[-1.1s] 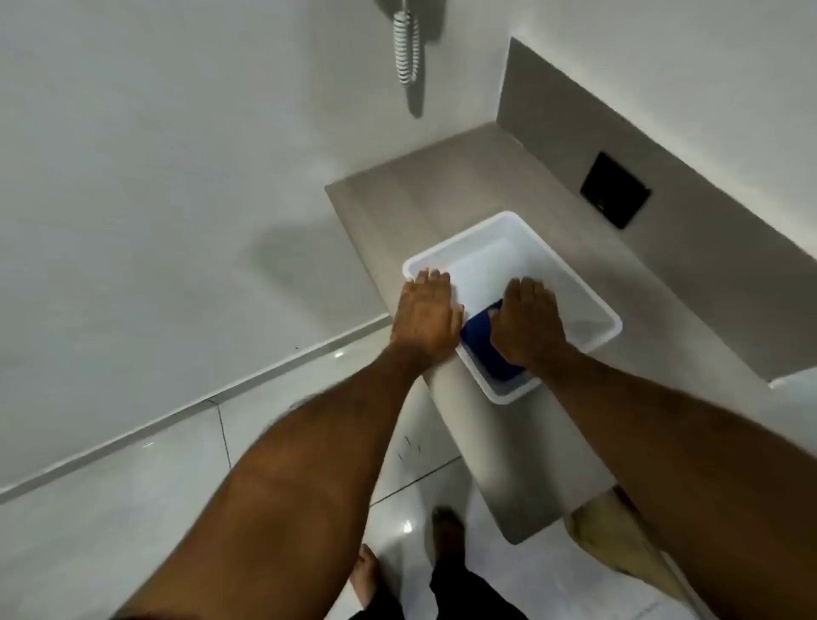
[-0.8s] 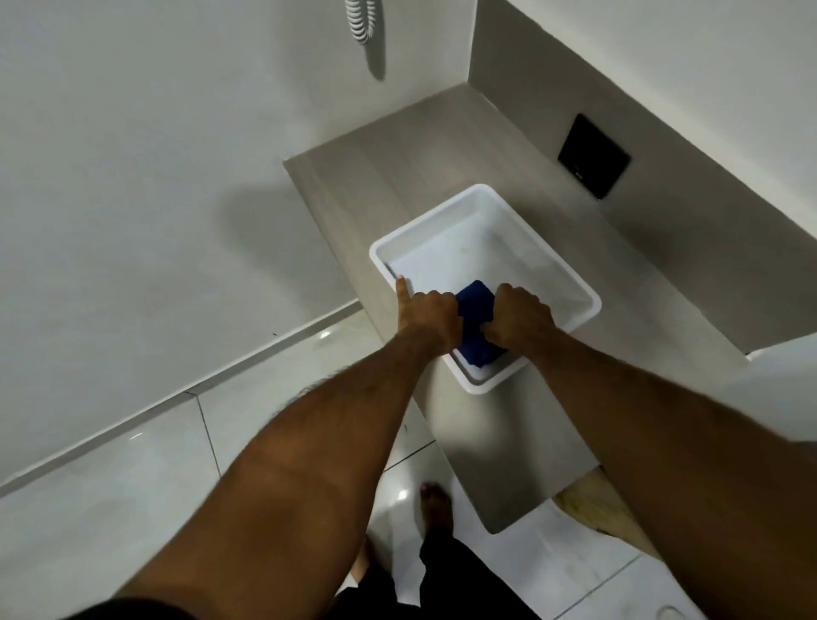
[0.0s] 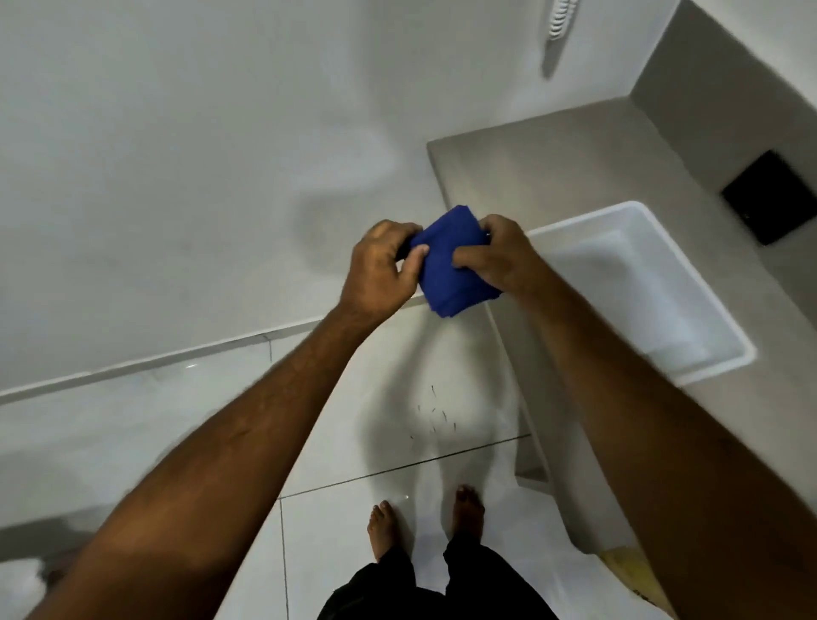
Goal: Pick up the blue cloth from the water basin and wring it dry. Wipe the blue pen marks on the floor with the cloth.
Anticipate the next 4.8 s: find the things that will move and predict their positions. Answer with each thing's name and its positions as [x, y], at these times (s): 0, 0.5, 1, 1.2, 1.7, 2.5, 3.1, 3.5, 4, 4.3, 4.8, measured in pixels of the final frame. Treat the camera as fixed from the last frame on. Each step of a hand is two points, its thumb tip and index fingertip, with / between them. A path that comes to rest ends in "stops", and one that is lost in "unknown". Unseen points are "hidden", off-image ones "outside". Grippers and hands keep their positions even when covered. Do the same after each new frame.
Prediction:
folded blue cloth: [454, 261] [415, 358] [445, 434] [430, 436] [456, 427] [397, 412] [383, 397] [405, 378] [395, 366] [410, 346] [464, 390]
left hand: [419, 245]/[417, 234] [348, 384]/[332, 368] [382, 441]/[368, 425] [381, 436]/[366, 421] [377, 433]/[365, 416] [369, 414]/[360, 399] [369, 415]/[359, 402] [367, 387]/[358, 373] stops
right hand: [455, 257]/[464, 240] [417, 359]/[431, 341] [441, 426]/[454, 412] [417, 430]/[432, 421] [444, 420]/[460, 413] [381, 422]/[384, 403] [368, 403]/[373, 386] [389, 377]/[401, 364] [385, 375]/[383, 358] [398, 354]/[399, 339] [451, 388]/[461, 376]

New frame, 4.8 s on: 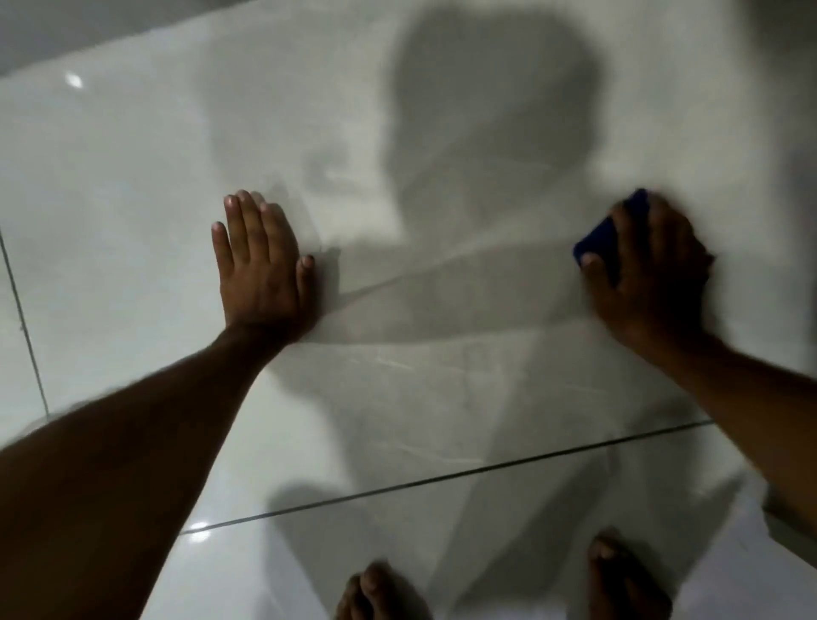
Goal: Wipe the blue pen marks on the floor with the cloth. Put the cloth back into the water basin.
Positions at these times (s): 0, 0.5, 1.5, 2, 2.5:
folded blue cloth: [642, 256] [504, 449] hidden hidden hidden
left hand: [304, 254]/[266, 211] [254, 438]/[206, 390] unknown
right hand: [588, 249]/[620, 207] [492, 503]/[463, 452] unknown

